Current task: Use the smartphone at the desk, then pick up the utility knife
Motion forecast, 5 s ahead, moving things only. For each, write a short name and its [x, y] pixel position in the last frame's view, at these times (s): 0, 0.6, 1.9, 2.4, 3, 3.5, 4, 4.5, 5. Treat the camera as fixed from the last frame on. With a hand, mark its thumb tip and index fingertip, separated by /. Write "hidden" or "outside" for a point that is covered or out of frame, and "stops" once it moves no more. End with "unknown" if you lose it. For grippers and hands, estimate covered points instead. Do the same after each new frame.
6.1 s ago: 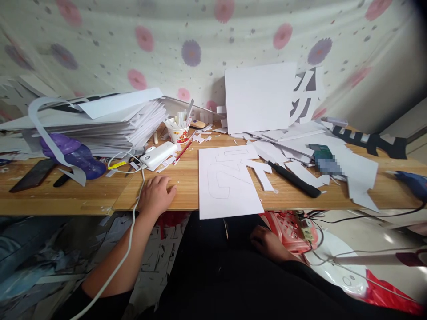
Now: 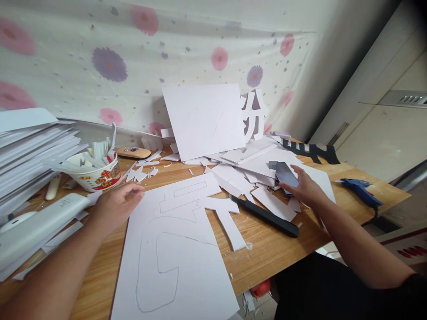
smartphone: [285, 174] [291, 176] [292, 181] stops
left hand: [143, 192]/[142, 192] [144, 195]/[142, 194] [144, 202]/[144, 199] [145, 202]/[144, 198] [143, 201]/[143, 198] stops
right hand: [281, 181]/[289, 167] [289, 188]/[299, 169] [223, 206]/[218, 199] unknown

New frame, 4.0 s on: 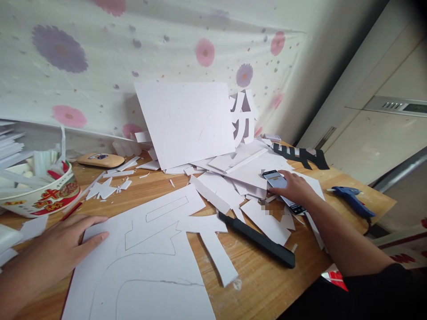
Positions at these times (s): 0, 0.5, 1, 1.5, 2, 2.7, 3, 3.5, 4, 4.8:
right hand: [270, 187]/[279, 171] [271, 186]/[280, 173] [271, 185]/[280, 173] [272, 185]/[281, 173] [271, 182]/[280, 171] [267, 181]/[277, 169] [269, 183]/[276, 172] [270, 184]/[275, 174] [270, 184]/[278, 172] [285, 178]/[287, 173]

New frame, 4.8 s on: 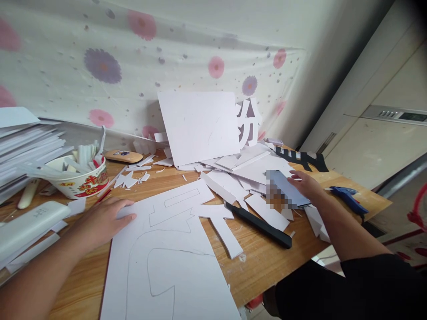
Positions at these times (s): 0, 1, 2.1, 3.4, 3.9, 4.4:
right hand: [286, 177]/[287, 173] [303, 189]/[297, 188] [311, 192]/[304, 193] [295, 186]/[287, 182] [283, 179]/[278, 175] [289, 177]/[285, 173]

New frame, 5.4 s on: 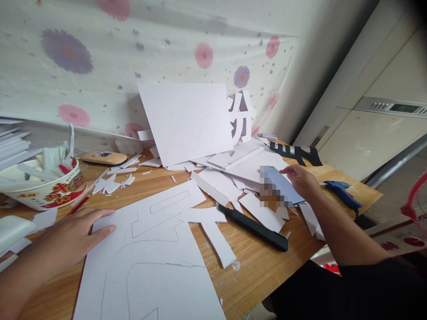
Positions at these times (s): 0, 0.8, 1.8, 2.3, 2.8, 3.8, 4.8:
right hand: [288, 174]/[282, 173] [287, 173]/[281, 173] [282, 177]/[277, 175] [288, 176]/[284, 176] [292, 177]/[289, 176] [299, 176]/[297, 177] [291, 175]/[286, 175]

